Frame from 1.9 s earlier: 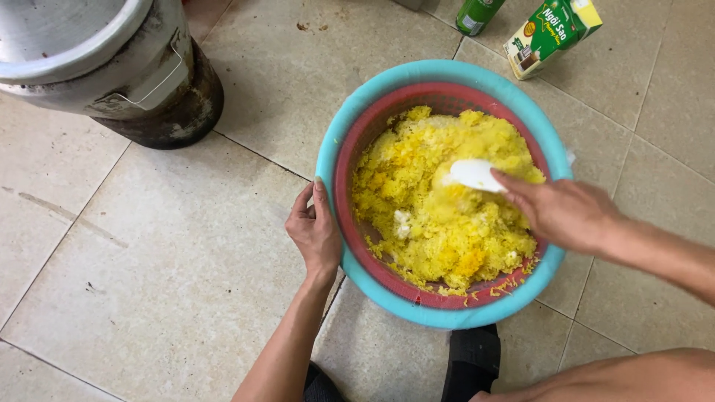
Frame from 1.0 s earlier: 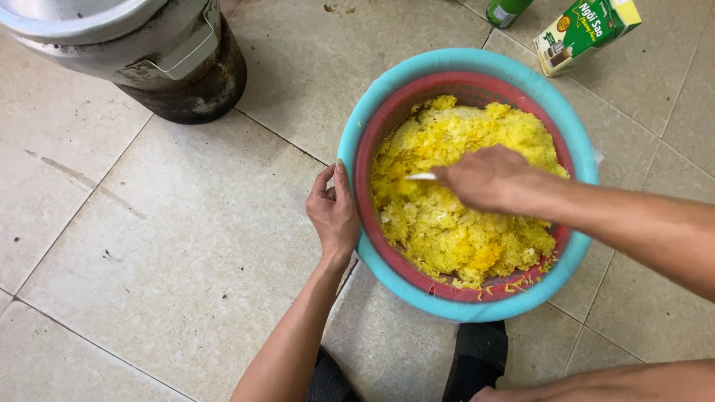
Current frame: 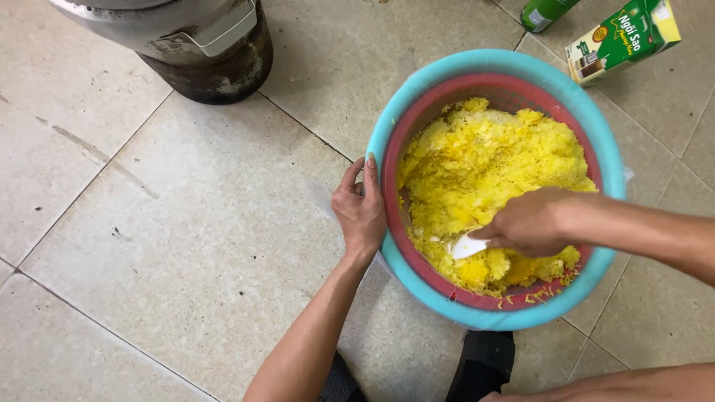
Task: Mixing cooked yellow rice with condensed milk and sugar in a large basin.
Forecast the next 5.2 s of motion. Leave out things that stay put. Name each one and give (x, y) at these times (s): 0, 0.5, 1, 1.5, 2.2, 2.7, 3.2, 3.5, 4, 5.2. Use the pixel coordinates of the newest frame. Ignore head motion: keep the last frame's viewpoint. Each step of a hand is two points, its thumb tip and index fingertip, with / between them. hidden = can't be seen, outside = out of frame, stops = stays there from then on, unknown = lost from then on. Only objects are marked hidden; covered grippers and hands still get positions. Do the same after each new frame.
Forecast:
white plastic rice paddle: (470, 246) (488, 218) (467, 203) (429, 196) (502, 204) (532, 124) (494, 197) (419, 178) (398, 185) (418, 165)
turquoise basin with red colander of yellow rice: (496, 190) (497, 191) (499, 193) (498, 191) (491, 195) (475, 180) (477, 168) (482, 167) (477, 164) (474, 166)
left hand: (372, 160)/(369, 158) (374, 161)/(369, 159) (375, 161)/(371, 158) (378, 157)/(373, 153) (456, 75)/(429, 81) (351, 151)/(350, 169) (334, 148)/(310, 150) (365, 100)/(347, 94) stops
right hand: (494, 245)/(467, 235) (512, 227)/(490, 212) (484, 212)/(464, 196) (453, 196)/(430, 190) (527, 217)/(507, 196) (553, 148)/(536, 123) (527, 211)/(504, 188) (454, 185)/(421, 167) (425, 185)/(399, 179) (441, 171)/(424, 159)

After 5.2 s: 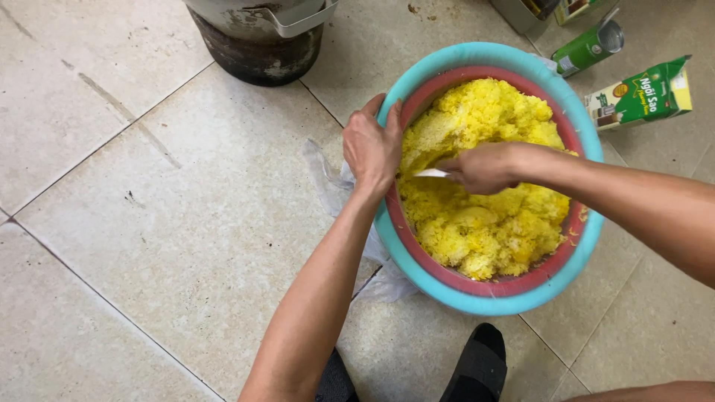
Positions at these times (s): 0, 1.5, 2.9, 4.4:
white plastic rice paddle: (432, 173) (428, 132) (478, 187) (636, 226)
turquoise basin with red colander of yellow rice: (488, 179) (488, 180) (496, 184) (585, 209)
left hand: (397, 105)/(380, 94) (396, 105)/(379, 95) (400, 104)/(384, 99) (435, 240)/(412, 265)
right hand: (454, 181)/(437, 169) (446, 146)/(430, 133) (500, 198)/(479, 179) (658, 265)/(654, 226)

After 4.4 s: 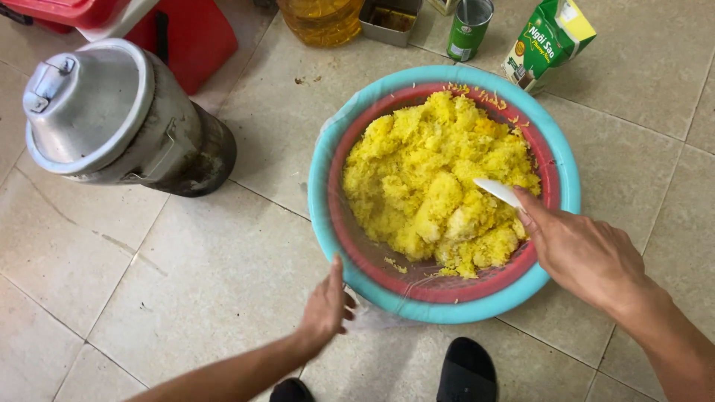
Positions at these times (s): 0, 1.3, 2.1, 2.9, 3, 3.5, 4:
white plastic rice paddle: (499, 192) (391, 175) (366, 212) (405, 214) (404, 203) (371, 193) (384, 149)
turquoise basin with red colander of yellow rice: (445, 193) (420, 181) (420, 183) stops
left hand: (331, 260)/(343, 283) (302, 140)/(312, 145) (306, 145)/(312, 145) (306, 147)/(314, 146) (303, 146)/(312, 144) (315, 145)/(315, 143) (301, 148)/(306, 158)
right hand: (527, 225)/(523, 185) (412, 189)/(403, 170) (370, 218)/(366, 213) (410, 218)/(406, 204) (413, 208)/(411, 196) (390, 192)/(381, 185) (396, 156)/(391, 145)

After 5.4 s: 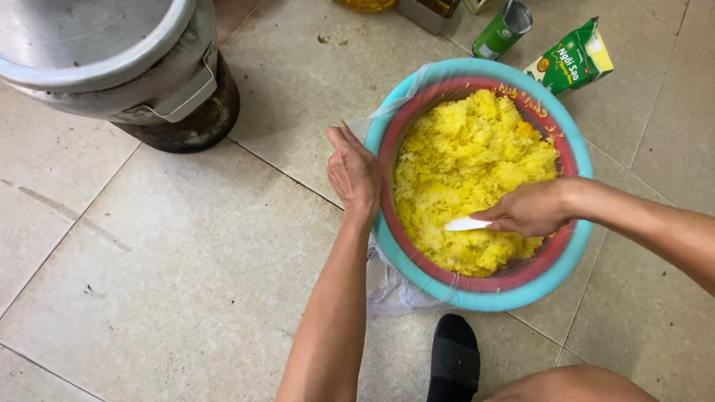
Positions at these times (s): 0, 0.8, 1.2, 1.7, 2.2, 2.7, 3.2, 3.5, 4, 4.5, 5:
white plastic rice paddle: (468, 223) (434, 207) (458, 159) (457, 144) (454, 133) (493, 150) (506, 134) (498, 185) (475, 185) (562, 173) (567, 182)
turquoise basin with red colander of yellow rice: (478, 184) (479, 182) (478, 184) (481, 187) (482, 186) (478, 189) (480, 189) (486, 190) (489, 193) (475, 204) (501, 197)
left hand: (349, 126)/(346, 138) (348, 124)/(346, 135) (349, 125)/(347, 138) (349, 125)/(347, 138) (346, 125)/(344, 137) (345, 128)/(342, 138) (343, 128)/(342, 138) (346, 126)/(344, 139) (349, 126)/(348, 140) (317, 200)/(325, 210) (400, 262)/(407, 265)
right hand: (491, 231)/(468, 221) (455, 215)/(436, 201) (477, 170)/(464, 154) (476, 158)/(468, 136) (475, 148)/(463, 124) (504, 163)/(496, 143) (520, 152)/(513, 135) (519, 199)/(505, 185) (493, 203)/(484, 177) (569, 214)/(565, 165) (585, 214)/(574, 176)

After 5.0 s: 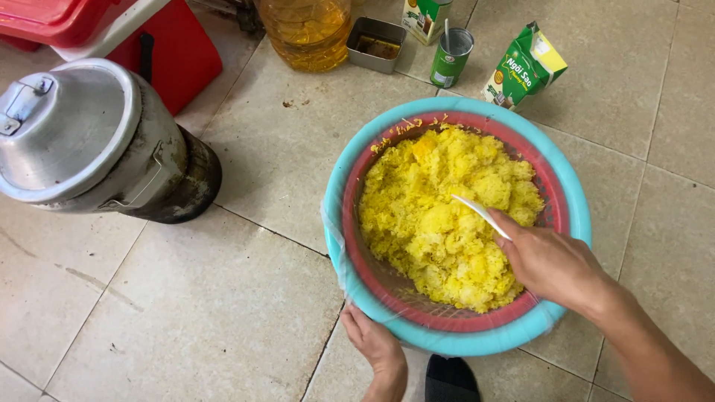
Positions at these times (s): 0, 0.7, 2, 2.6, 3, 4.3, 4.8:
white plastic rice paddle: (480, 213) (434, 120) (424, 202) (386, 216) (425, 257) (372, 193) (400, 253)
turquoise basin with red colander of yellow rice: (457, 226) (466, 221) (464, 213) (462, 205) (446, 209) stops
left hand: (350, 307)/(364, 307) (364, 123)/(358, 126) (341, 148)/(326, 144) (348, 193)/(332, 182) stops
right hand: (498, 244)/(490, 205) (460, 145)/(442, 124) (445, 216)/(424, 195) (404, 218)/(412, 213) (458, 263)/(423, 249) (394, 144)/(391, 171) (410, 208)/(415, 236)

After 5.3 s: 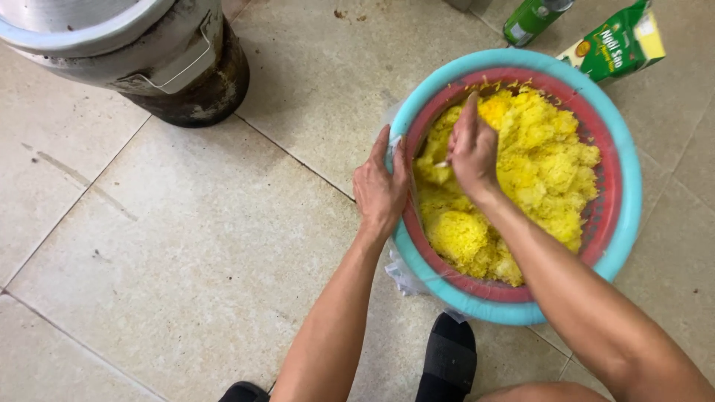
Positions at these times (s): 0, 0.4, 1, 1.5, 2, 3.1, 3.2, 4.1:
white plastic rice paddle: (442, 164) (468, 172) (469, 207) (472, 170) (459, 129) (524, 132) (508, 98) (593, 224)
turquoise basin with red colander of yellow rice: (514, 186) (518, 187) (514, 191) (526, 188) (532, 195) (532, 197) (533, 201) (555, 191)
left hand: (404, 142)/(390, 127) (405, 145)/(389, 126) (405, 151)/(388, 135) (407, 178)/(390, 161) (411, 178)/(395, 160) (413, 180)/(396, 161) (414, 180)/(396, 162) (412, 128)/(372, 113)
right hand: (470, 106)/(460, 139) (529, 99)/(503, 137) (524, 154)/(505, 191) (511, 120)/(495, 158) (511, 62)/(486, 101) (625, 47)/(576, 92) (606, 21)/(560, 56) outside/(666, 225)

